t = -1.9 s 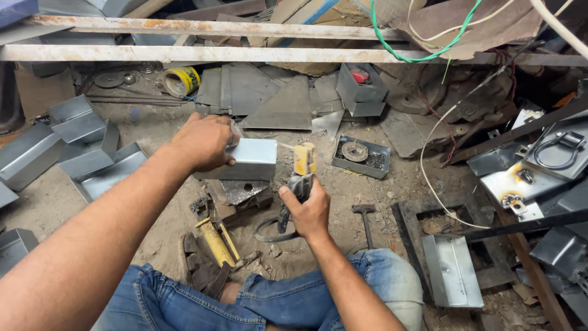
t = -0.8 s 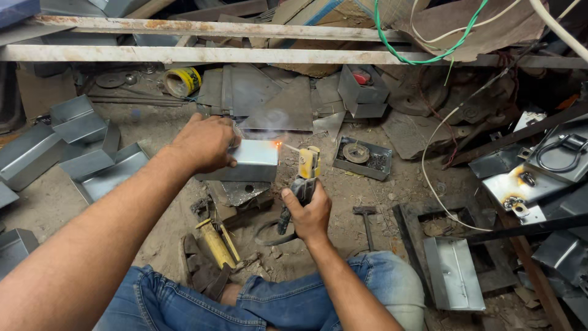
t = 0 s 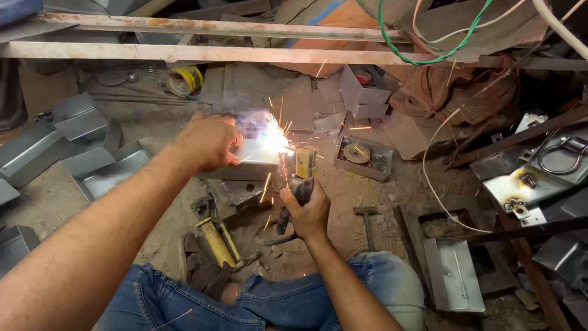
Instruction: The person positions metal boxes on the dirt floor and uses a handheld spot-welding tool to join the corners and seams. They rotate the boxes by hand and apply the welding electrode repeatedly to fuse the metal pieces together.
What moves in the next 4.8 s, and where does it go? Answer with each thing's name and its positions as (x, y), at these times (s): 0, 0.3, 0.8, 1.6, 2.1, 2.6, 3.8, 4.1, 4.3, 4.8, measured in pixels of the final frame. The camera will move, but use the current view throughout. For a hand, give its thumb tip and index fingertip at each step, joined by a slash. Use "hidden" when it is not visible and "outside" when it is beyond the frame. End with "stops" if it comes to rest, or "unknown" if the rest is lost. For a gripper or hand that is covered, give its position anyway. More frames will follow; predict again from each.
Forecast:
yellow and black welding electrode holder: (301, 186) (320, 185) (312, 191) (304, 191) (304, 193) stops
left hand: (233, 165)/(234, 150) (232, 165)/(232, 150) (227, 170)/(235, 139) (285, 247)/(278, 222) (292, 262)/(279, 230) (293, 263)/(278, 231) (295, 278)/(280, 241) stops
right hand: (286, 195)/(297, 188) (301, 191)/(310, 192) (292, 199)/(304, 198) (284, 200)/(297, 197) stops

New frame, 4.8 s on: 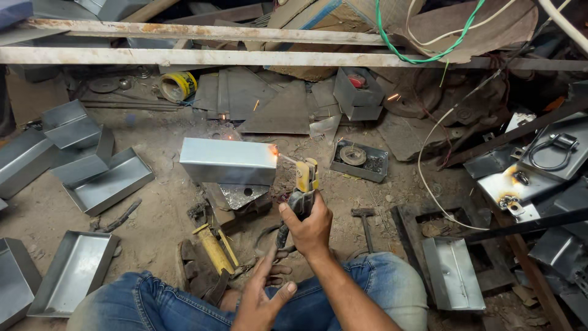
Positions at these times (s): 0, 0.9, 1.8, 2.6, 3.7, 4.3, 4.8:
left hand: (294, 284)/(276, 244) (294, 287)/(273, 243) (300, 296)/(280, 255) (299, 296)/(277, 252) (300, 296)/(277, 251) (285, 320)/(270, 280) (293, 326)/(277, 279)
right hand: (283, 204)/(297, 199) (286, 210)/(299, 203) stops

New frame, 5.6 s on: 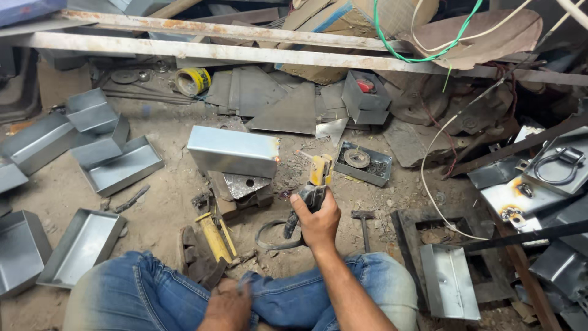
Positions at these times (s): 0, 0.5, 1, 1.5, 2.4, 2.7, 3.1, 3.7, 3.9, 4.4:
yellow and black welding electrode holder: (314, 191) (319, 189) (319, 188) (320, 188) (322, 185) stops
left hand: (246, 317)/(248, 282) outside/(249, 278) outside/(248, 271) (253, 329)/(247, 274) (230, 172)/(226, 126) (226, 165)/(230, 132) (225, 165)/(229, 135) stops
right hand: (293, 196)/(306, 196) (297, 194)/(311, 193) (297, 194)/(311, 193) (297, 194)/(311, 194) (302, 188)/(314, 190) stops

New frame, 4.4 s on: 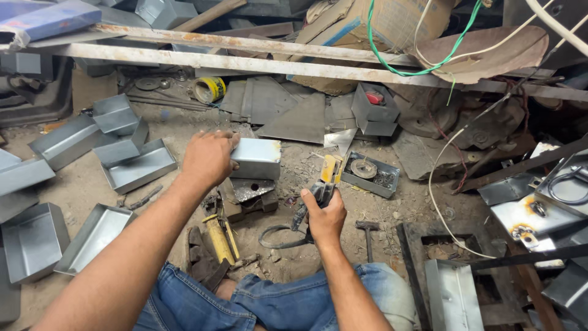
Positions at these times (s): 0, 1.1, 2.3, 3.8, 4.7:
galvanized metal box: (241, 157) (241, 162) (233, 147) stops
yellow and black welding electrode holder: (324, 188) (325, 188) (325, 186) (310, 192) (311, 195)
left hand: (235, 167)/(236, 138) (242, 176)/(225, 155) (235, 149)/(234, 156) (273, 175)/(263, 130) (273, 171)/(261, 135)
right hand: (303, 191)/(314, 195) (304, 190)/(315, 193) (304, 188)/(316, 191) (291, 197)/(303, 197) (292, 200)/(304, 200)

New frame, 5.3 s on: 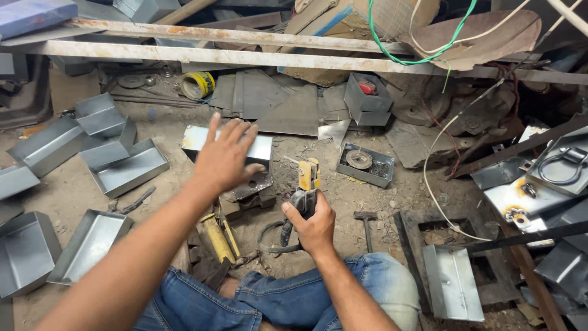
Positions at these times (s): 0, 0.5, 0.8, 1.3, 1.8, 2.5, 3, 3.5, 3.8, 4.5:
yellow and black welding electrode holder: (304, 196) (297, 195) stops
left hand: (262, 169)/(252, 125) (234, 161)/(240, 132) (235, 165)/(238, 126) (234, 166)/(234, 105) stops
right hand: (285, 203)/(298, 200) (278, 203)/(290, 201) stops

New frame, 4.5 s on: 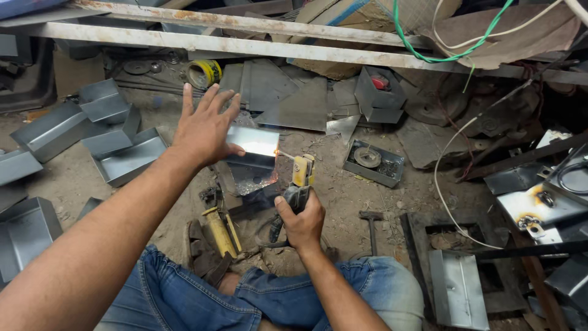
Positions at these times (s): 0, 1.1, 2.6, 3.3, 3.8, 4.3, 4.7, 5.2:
yellow and black welding electrode holder: (298, 192) (309, 187) (297, 184) (301, 183) (301, 175) (300, 175) (300, 176) (313, 172)
left hand: (241, 157)/(237, 95) (240, 156)/(234, 95) (281, 253)/(269, 222) (281, 253)/(268, 220) (245, 306)/(253, 283) (250, 307)/(257, 285) stops
right hand: (278, 198)/(290, 199) (290, 192)/(301, 192) (278, 193)/(289, 193) (282, 191)/(286, 193) (283, 183)/(293, 180) (281, 183)/(291, 184) (281, 186)/(290, 178) (296, 179)/(302, 181)

